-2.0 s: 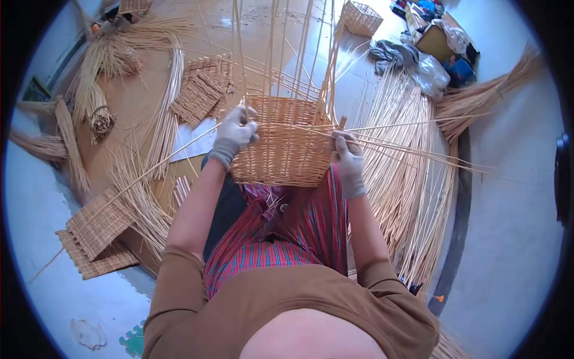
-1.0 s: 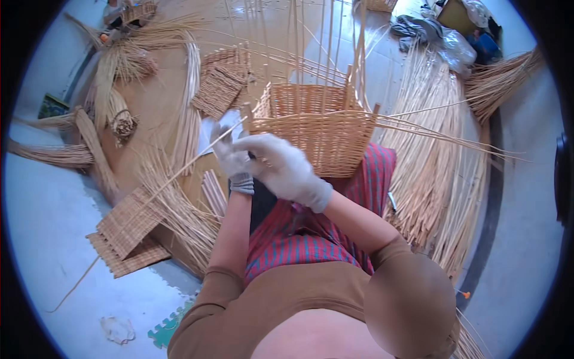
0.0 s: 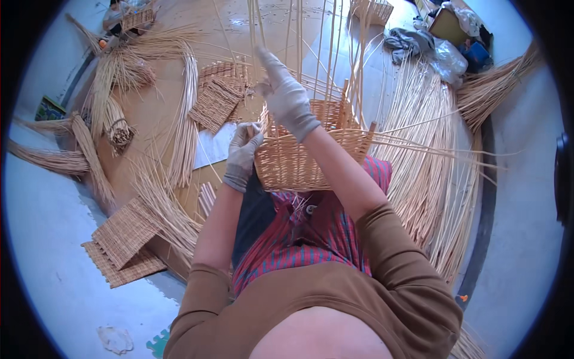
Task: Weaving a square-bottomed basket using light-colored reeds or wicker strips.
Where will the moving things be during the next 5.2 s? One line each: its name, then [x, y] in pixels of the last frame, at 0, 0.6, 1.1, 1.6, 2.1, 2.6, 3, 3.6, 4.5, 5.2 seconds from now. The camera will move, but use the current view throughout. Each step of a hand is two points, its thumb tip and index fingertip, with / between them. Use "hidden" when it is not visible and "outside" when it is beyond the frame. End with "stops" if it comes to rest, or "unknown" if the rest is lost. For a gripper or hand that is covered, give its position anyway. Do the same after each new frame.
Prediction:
square wicker basket with long loose reeds: [312, 151] [314, 145] [301, 143] [297, 142] [301, 141] [317, 138] [305, 134] [305, 148] [301, 150] [296, 145]
left hand: [261, 135]/[257, 129] [308, 120]/[297, 126] [339, 147]/[347, 122] [335, 123]/[328, 118] [228, 127]/[229, 122] [237, 65]/[258, 63] [223, 73]/[243, 72] [225, 105]/[256, 103] [225, 169]/[224, 163] [222, 171]/[230, 161]
right hand: [270, 82]/[270, 52] [317, 72]/[331, 43] [380, 99]/[401, 79] [365, 139]/[368, 126] [352, 94]/[359, 94] [388, 119]/[388, 117] [362, 154]/[376, 139] [341, 181]/[355, 163] [249, 228]/[238, 221] [364, 126]/[346, 145]

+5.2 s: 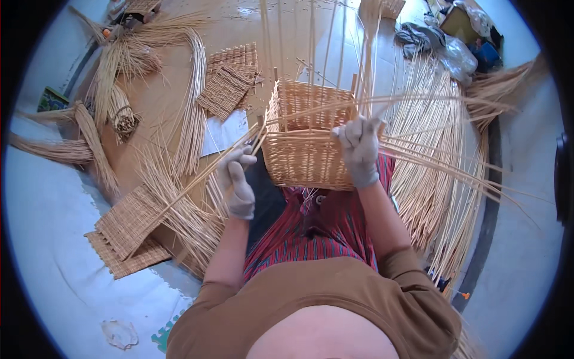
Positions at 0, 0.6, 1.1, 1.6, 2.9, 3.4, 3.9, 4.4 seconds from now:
left hand: [233, 164]/[241, 153] [283, 126]/[272, 109] [277, 122]/[257, 109] [297, 128]/[296, 125] [344, 138]/[342, 97] [278, 141]/[266, 134] [257, 161]/[252, 146] [283, 156]/[280, 137]
right hand: [379, 119]/[360, 137] [329, 88]/[327, 69] [287, 73]/[318, 35] [367, 133]/[363, 128] [392, 110]/[392, 109] [376, 129]/[375, 122] [254, 226]/[237, 222] [355, 121]/[358, 116]

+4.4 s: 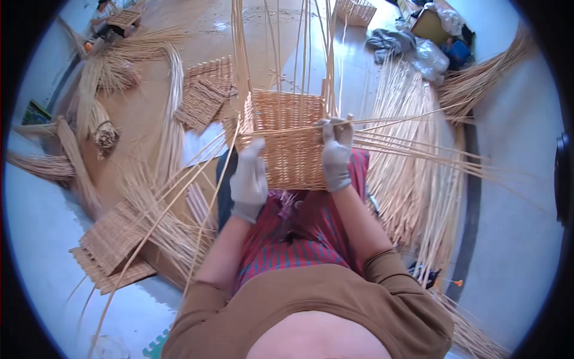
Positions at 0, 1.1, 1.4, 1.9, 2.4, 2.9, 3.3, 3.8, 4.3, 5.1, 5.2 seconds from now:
left hand: [261, 157]/[258, 139] [316, 120]/[309, 130] [242, 143]/[240, 140] [231, 162]/[233, 154] [254, 134]/[242, 114] [254, 125]/[245, 116] [274, 140]/[272, 132] [289, 122]/[284, 123] [327, 117]/[316, 122] [330, 143]/[344, 119] [349, 138]/[350, 116]
right hand: [330, 121]/[333, 117] [372, 129]/[379, 116] [332, 136]/[336, 108] [248, 218]/[252, 210] [322, 126]/[323, 123] [325, 121]/[330, 105] [354, 133]/[358, 129] [371, 123]/[379, 113] [385, 72]/[396, 55] [337, 150]/[342, 126] [310, 149]/[315, 122]

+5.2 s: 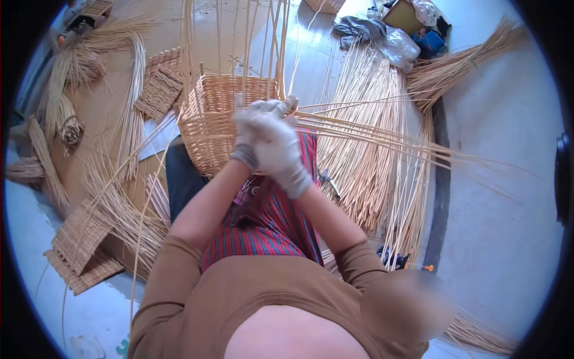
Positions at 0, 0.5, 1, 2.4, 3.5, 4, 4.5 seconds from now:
square wicker basket with long loose reeds: [230, 126] [236, 125] [248, 130] [238, 128] stops
left hand: [292, 120]/[292, 98] [303, 92]/[300, 60] [204, 152]/[190, 136] [224, 113]/[222, 110] [265, 109]/[259, 113] [187, 145]/[188, 141] [203, 139]/[210, 115]
right hand: [250, 133]/[253, 105] [284, 98]/[296, 99] [187, 80]/[213, 54] [268, 106]/[267, 100] [334, 140]/[328, 135] [194, 177]/[187, 165] [200, 185]/[190, 174]

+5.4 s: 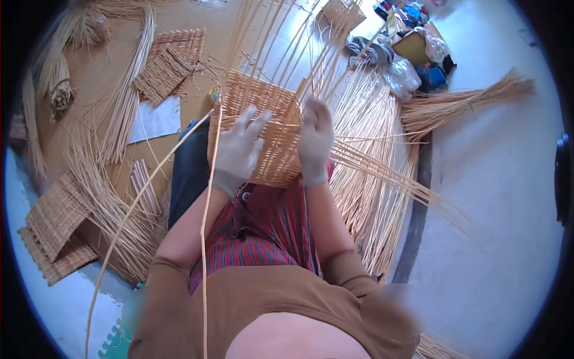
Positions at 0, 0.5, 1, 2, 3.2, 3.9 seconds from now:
left hand: [261, 142]/[266, 114] [296, 146]/[312, 123] [224, 140]/[220, 123] [222, 135]/[211, 111] [279, 135]/[299, 116] [208, 126]/[216, 109]
right hand: [311, 110]/[320, 96] [353, 118]/[371, 105] [262, 106]/[276, 84] [288, 110]/[274, 112] [354, 148]/[356, 137] [192, 191]/[198, 181]

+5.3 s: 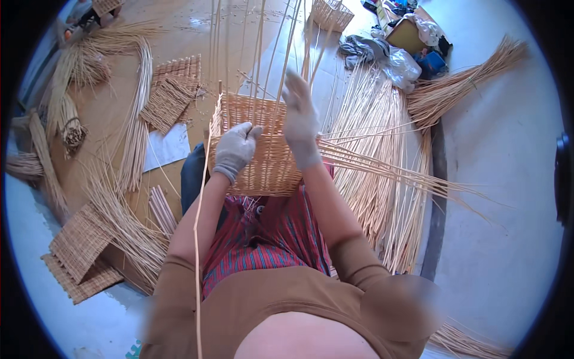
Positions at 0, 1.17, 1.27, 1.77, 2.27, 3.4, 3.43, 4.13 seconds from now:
square wicker basket with long loose reeds: [258, 145] [251, 143] [255, 145] [257, 143] [253, 143] [255, 143] [257, 142] [242, 139]
left hand: [258, 129]/[249, 135] [289, 150]/[290, 131] [266, 141]/[269, 130] [279, 152]/[280, 143] [230, 143]/[217, 133] [273, 154]/[286, 133] [274, 153]/[286, 132] [202, 92]/[208, 94]
right hand: [287, 95]/[293, 72] [278, 159]/[281, 127] [293, 138]/[310, 110] [317, 121]/[327, 115] [298, 133]/[301, 133] [352, 169]/[355, 157] [352, 170]/[358, 157] [317, 120]/[323, 111]

